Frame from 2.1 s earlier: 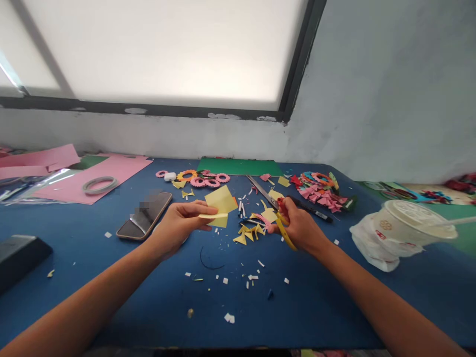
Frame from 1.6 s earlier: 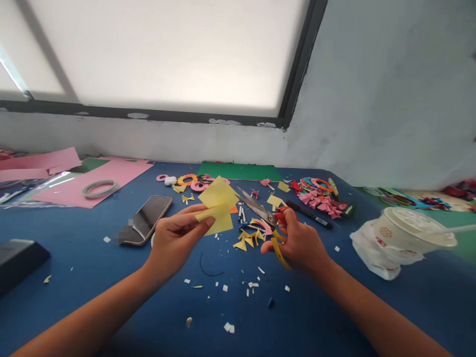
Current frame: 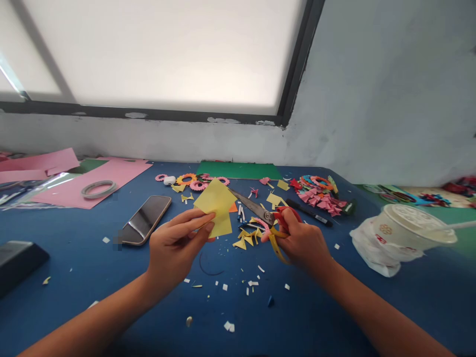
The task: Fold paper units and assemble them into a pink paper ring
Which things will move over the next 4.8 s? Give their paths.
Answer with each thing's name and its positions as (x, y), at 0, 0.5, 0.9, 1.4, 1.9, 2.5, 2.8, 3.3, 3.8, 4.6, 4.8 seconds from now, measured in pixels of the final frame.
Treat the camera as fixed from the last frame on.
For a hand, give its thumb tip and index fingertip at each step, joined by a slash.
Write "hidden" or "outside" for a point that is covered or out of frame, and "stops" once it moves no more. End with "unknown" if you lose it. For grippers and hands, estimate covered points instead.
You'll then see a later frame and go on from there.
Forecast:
scissors with red and yellow handles: (271, 220) (277, 212) (288, 206) (287, 215) stops
yellow origami paper piece: (215, 199) (216, 209) (198, 231) (233, 271) (228, 274) (231, 262) (233, 264) stops
flat yellow paper square: (221, 223) (214, 223) (206, 228) stops
left hand: (210, 226)/(216, 216) (213, 221)/(212, 227) (206, 228)/(198, 235) (237, 263)/(231, 265) (217, 263)/(228, 270) (223, 252)/(225, 256) (221, 259)/(227, 263) (230, 266)/(235, 272) (229, 265)/(236, 273) (217, 284)/(225, 279) (228, 282)/(222, 278)
right hand: (269, 226)/(280, 225) (268, 222)/(280, 216) (289, 214)/(296, 207) (233, 259)/(228, 253) (237, 269)/(234, 272) (242, 254)/(238, 256) (242, 255)/(239, 260) (249, 258)/(241, 264) (249, 257)/(242, 265) (250, 260)/(237, 261) (254, 255)/(240, 257)

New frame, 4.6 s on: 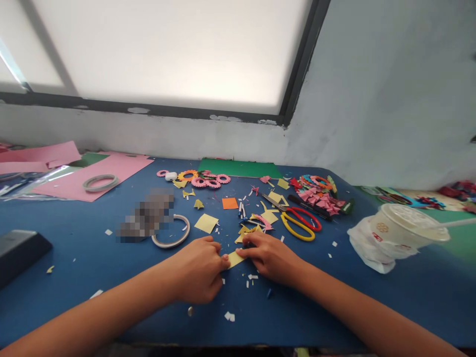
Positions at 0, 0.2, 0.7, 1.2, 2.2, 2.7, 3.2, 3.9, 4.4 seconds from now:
yellow origami paper piece: (235, 259) (234, 258) (235, 250) (239, 238) (237, 255) (235, 261) stops
left hand: (218, 276)/(225, 272) (228, 274)/(223, 271) (235, 251)/(230, 258) (240, 240)/(232, 242) (231, 247)/(226, 247) (229, 251)/(229, 256) (225, 258)/(226, 267) (227, 257)/(232, 264) (222, 258)/(233, 265)
right hand: (250, 254)/(237, 255) (254, 249)/(240, 252) (240, 245)/(239, 238) (245, 236)/(242, 225) (241, 247)/(239, 250) (240, 254)/(235, 256) (241, 258)/(233, 257) stops

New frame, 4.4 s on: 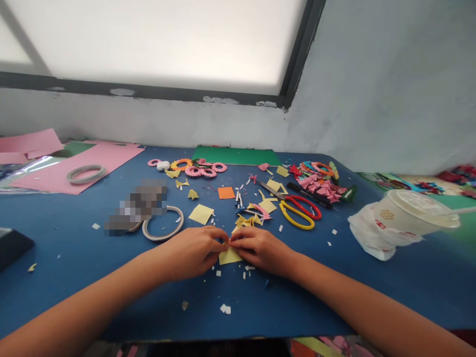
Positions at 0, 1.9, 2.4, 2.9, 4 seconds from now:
left hand: (216, 251)/(228, 257) (224, 252)/(224, 259) stops
right hand: (236, 249)/(228, 251) (241, 249)/(231, 252) (242, 250)/(231, 254) (241, 250)/(230, 254) (237, 263)/(237, 254)

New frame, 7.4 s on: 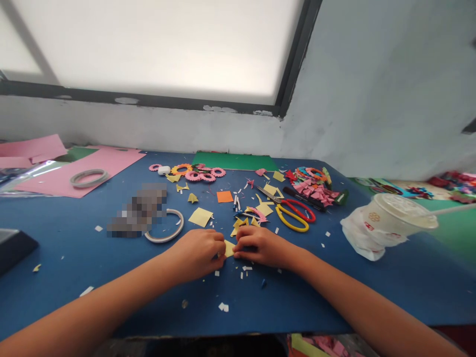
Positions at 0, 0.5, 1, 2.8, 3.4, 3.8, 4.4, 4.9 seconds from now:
yellow origami paper piece: (229, 249) (228, 248) (227, 247) (229, 247) (228, 247) (227, 247) (230, 229) (234, 238)
left hand: (222, 254)/(219, 260) (223, 255)/(223, 258) (225, 253)/(219, 249) unknown
right hand: (235, 257)/(235, 257) (234, 252)/(233, 255) (232, 248)/(238, 249) (234, 252)/(230, 244) (234, 249)/(232, 251) (232, 245)/(232, 247) (233, 238)/(233, 227) (234, 241)/(233, 242)

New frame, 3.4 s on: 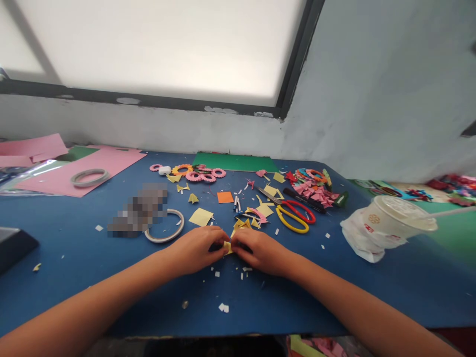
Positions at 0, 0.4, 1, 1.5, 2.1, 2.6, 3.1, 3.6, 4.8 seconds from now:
yellow origami paper piece: (228, 248) (228, 248) (231, 229) (235, 238) (230, 258) stops
left hand: (226, 248)/(228, 247) (227, 250)/(224, 245) (231, 235)/(229, 226) (229, 239)/(229, 241) (223, 256)/(226, 262) (225, 253)/(227, 257) (222, 254)/(227, 253) (226, 251)/(226, 256) (223, 255)/(220, 256)
right hand: (235, 249)/(233, 252) (233, 246)/(233, 247) (234, 238)/(233, 228) (234, 241)/(234, 242) (239, 260)/(237, 263) (237, 259)/(236, 257) stops

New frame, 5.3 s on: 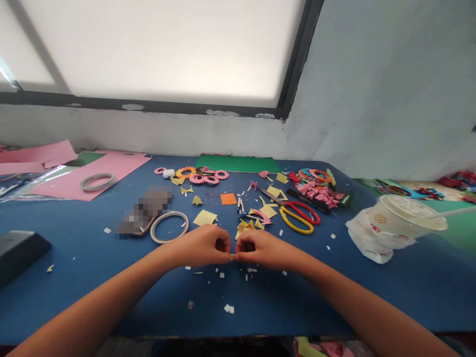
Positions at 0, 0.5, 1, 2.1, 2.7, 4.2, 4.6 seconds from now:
yellow origami paper piece: (232, 257) (236, 236) (235, 246) (240, 233) stops
left hand: (227, 257)/(226, 259) (237, 235)/(233, 238) (238, 247)/(237, 249) (243, 238)/(240, 235) (237, 233)/(241, 234) (241, 238)/(239, 239) (240, 236)/(237, 237)
right hand: (236, 257)/(237, 258) (238, 236)/(237, 238) (239, 245)/(239, 246) (245, 236)/(240, 237) (241, 238)/(240, 238) (241, 235)/(238, 241) (242, 234)/(242, 241)

